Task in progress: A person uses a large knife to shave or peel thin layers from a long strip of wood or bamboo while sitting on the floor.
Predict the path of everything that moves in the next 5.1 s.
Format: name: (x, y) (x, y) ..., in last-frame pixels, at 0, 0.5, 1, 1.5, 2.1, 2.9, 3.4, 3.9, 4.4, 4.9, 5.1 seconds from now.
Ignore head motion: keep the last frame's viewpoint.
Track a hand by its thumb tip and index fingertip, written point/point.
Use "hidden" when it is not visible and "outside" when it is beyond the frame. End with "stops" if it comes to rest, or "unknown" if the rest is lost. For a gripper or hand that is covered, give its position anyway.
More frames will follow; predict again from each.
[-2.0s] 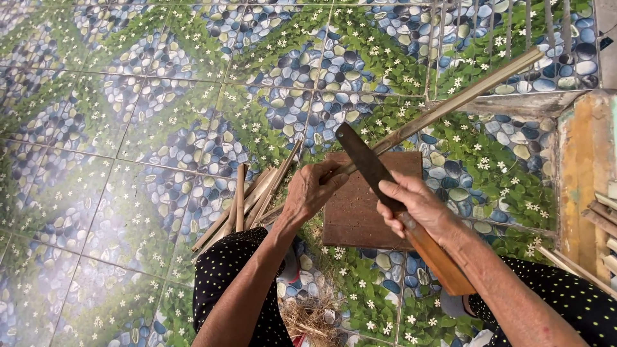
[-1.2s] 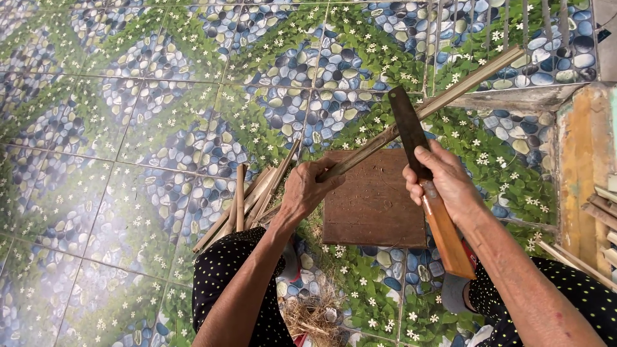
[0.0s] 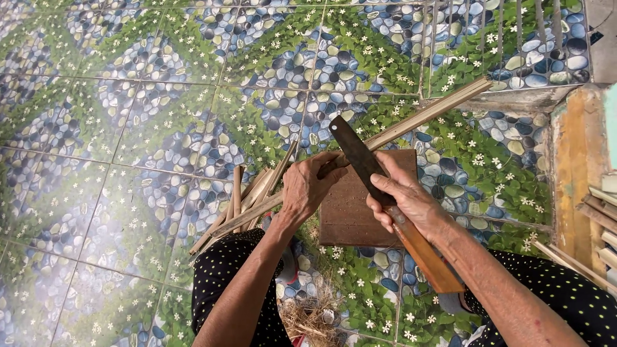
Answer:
large knife with wooden handle: (391, 205) (412, 188) (462, 167) (479, 164) (453, 175) (396, 199) (424, 180) (460, 166) (469, 166) (442, 174) (446, 172)
long bamboo strip: (353, 157) (348, 157) (332, 161) (331, 165) (325, 159) (356, 146) (347, 150) (330, 159) (318, 160) (333, 158) (338, 161)
left hand: (346, 172)/(342, 160) (346, 169)/(341, 161) (327, 175)/(324, 167) (332, 175)/(329, 175) (328, 169)/(320, 161) (347, 164)/(341, 155) (339, 168)/(334, 158) (326, 171)/(323, 167) (326, 174)/(319, 157) (334, 173)/(332, 159) (338, 172)/(335, 161)
right hand: (373, 178)/(365, 156) (398, 161)/(389, 141) (453, 135)/(448, 119) (472, 131)/(472, 115) (454, 142)/(445, 119) (382, 174)/(373, 146) (411, 154)/(403, 127) (451, 136)/(447, 104) (466, 135)/(468, 100) (435, 144)/(428, 118) (436, 143)/(427, 121)

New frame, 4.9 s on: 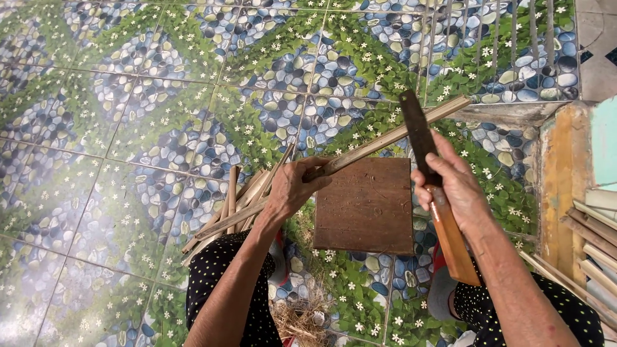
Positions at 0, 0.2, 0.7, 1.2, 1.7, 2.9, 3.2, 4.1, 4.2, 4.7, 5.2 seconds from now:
large knife with wooden handle: (437, 187) (441, 186) (412, 198) (402, 204) (446, 183) (401, 200) (427, 186) (481, 161) (483, 161) (463, 164) (440, 182)
long bamboo strip: (333, 167) (338, 170) (349, 168) (350, 171) (334, 171) (314, 149) (351, 144) (438, 129) (434, 132) (433, 138) (420, 143)
left hand: (333, 181)/(332, 167) (338, 181)/(335, 169) (335, 181)/(334, 176) (338, 183)/(335, 178) (326, 182)/(325, 174) (320, 147)/(324, 140) (309, 145)/(319, 138) (288, 154)/(253, 146) (288, 152)/(250, 140) (351, 182)/(348, 170) (352, 187)/(336, 192)
right hand: (432, 159)/(425, 132) (432, 157)/(424, 135) (404, 170)/(395, 156) (390, 178)/(380, 169) (435, 153)/(429, 147) (392, 173)/(381, 159) (423, 158)/(419, 146) (488, 132)/(486, 126) (490, 135)/(489, 132) (465, 139)/(463, 134) (437, 157)/(431, 143)

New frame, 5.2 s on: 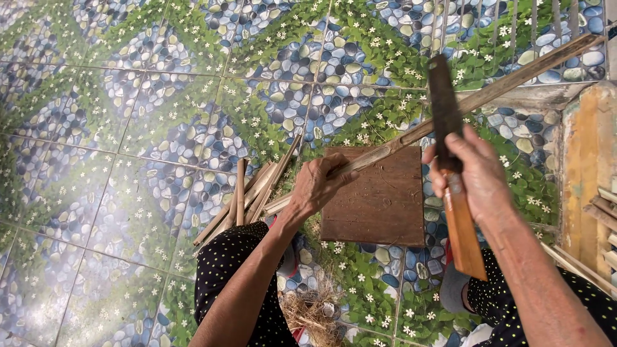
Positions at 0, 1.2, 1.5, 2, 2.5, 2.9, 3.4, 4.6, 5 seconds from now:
large knife with wooden handle: (451, 168) (398, 200) (398, 202) (416, 189) (409, 195) (399, 204) (405, 197) (394, 204) (408, 196)
long bamboo strip: (429, 126) (397, 134) (390, 141) (388, 143) (387, 144) (387, 140) (389, 141) stops
left hand: (357, 175)/(341, 180) (356, 168)/(348, 163) (356, 169)/(347, 165) (354, 172)/(347, 167) (352, 171)/(343, 168) (353, 168)/(345, 165) (353, 171)/(344, 167) (356, 168)/(348, 165) (351, 170)/(342, 168)
right hand: (448, 141)/(441, 126) (383, 174)/(379, 148) (382, 174)/(373, 178) (400, 160)/(391, 167) (397, 168)/(383, 170) (382, 178)/(371, 182) (387, 171)/(376, 173) (376, 177)/(367, 178) (394, 170)/(379, 176)

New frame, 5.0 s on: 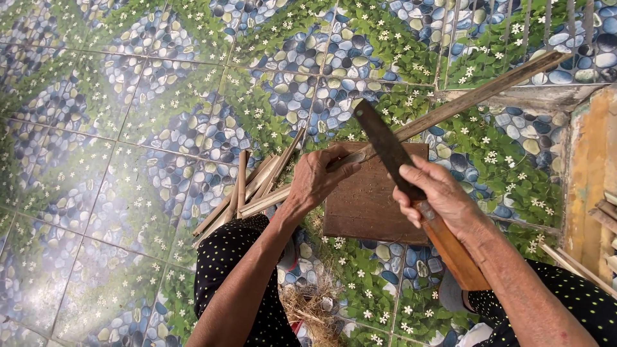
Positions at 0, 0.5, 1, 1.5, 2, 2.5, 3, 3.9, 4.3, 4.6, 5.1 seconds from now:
large knife with wooden handle: (417, 196) (430, 188) (461, 176) (462, 167) (457, 159) (433, 169) (413, 185) (424, 176) (426, 171) (414, 180) (428, 178)
long bamboo strip: (402, 134) (390, 139) (366, 154) (370, 152) (373, 153) (377, 156) (375, 158) (377, 157) (372, 154) stops
left hand: (359, 167)/(350, 165) (356, 165)/(348, 161) (350, 169)/(338, 172) (351, 168)/(341, 168) (352, 170)/(341, 171) (357, 174)/(347, 170) (358, 174)/(350, 170) (354, 172)/(348, 168) (352, 167)/(345, 163) (353, 172)/(347, 167) (353, 169)/(336, 173)
right hand: (404, 169)/(388, 174) (419, 160)/(405, 164) (447, 148)/(455, 135) (454, 150)/(462, 144) (450, 148)/(446, 142) (429, 152)/(423, 160) (404, 170)/(401, 174) (421, 158)/(414, 163) (423, 156)/(415, 163) (408, 164)/(403, 170) (424, 168)/(417, 161)

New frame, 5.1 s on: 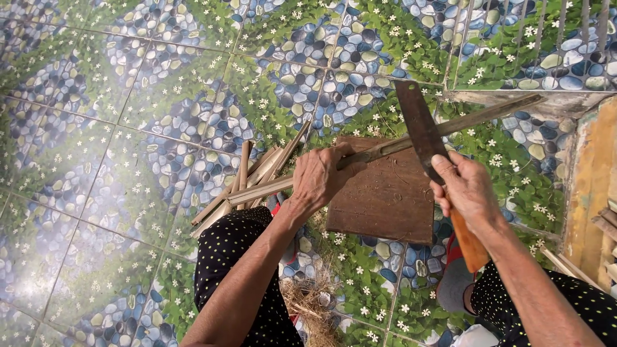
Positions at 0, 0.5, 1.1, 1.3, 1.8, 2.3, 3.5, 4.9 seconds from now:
large knife with wooden handle: (442, 176) (444, 177) (430, 185) (449, 174) (425, 186) (429, 183) (421, 190) (425, 190)
long bamboo strip: (384, 149) (392, 146) (390, 152) (388, 141) (374, 151) (373, 145) (371, 149) (369, 149)
left hand: (366, 164)/(348, 167) (366, 167)/(354, 167) (369, 177)/(365, 159) (361, 164)/(362, 152) (357, 156)/(356, 159) (353, 156)/(356, 154) (339, 164)/(353, 157) (340, 163)/(351, 157)
right hand: (438, 166)/(430, 158) (442, 155)/(434, 165) (427, 166)/(419, 173) (447, 153)/(436, 157) (421, 169)/(414, 172) (426, 166)/(420, 161) (416, 170)/(409, 170) (418, 167)/(413, 166)

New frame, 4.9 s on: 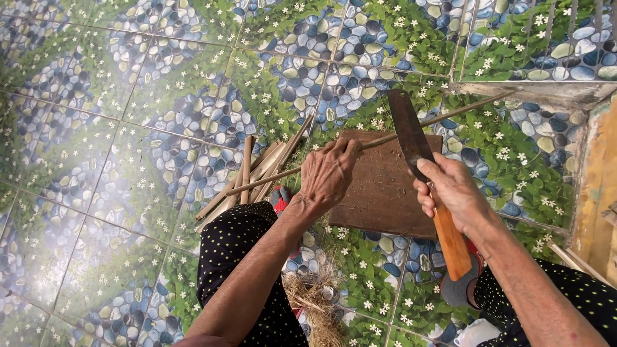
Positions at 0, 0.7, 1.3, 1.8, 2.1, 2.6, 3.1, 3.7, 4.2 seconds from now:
large knife with wooden handle: (428, 185) (432, 178) (449, 165) (478, 155) (439, 172) (421, 183) (390, 189) (402, 183) (402, 183)
long bamboo strip: (371, 144) (376, 143) (412, 154) (413, 126) (355, 150) (337, 138) (346, 152) (349, 159) (350, 159)
left hand: (341, 157)/(353, 151) (349, 155)/(354, 154) (363, 170)/(375, 163) (382, 160)/(368, 117) (345, 153)/(353, 148) (329, 133)/(333, 127) (338, 150)/(335, 150) (347, 158)/(346, 159) (348, 157)/(345, 158)
right hand: (421, 162)/(416, 161) (425, 156)/(423, 155) (441, 140)/(440, 153) (478, 124)/(466, 124) (429, 140)/(423, 148) (414, 176)/(416, 165) (390, 199)/(384, 181) (404, 187)/(401, 174) (404, 194)/(398, 185)

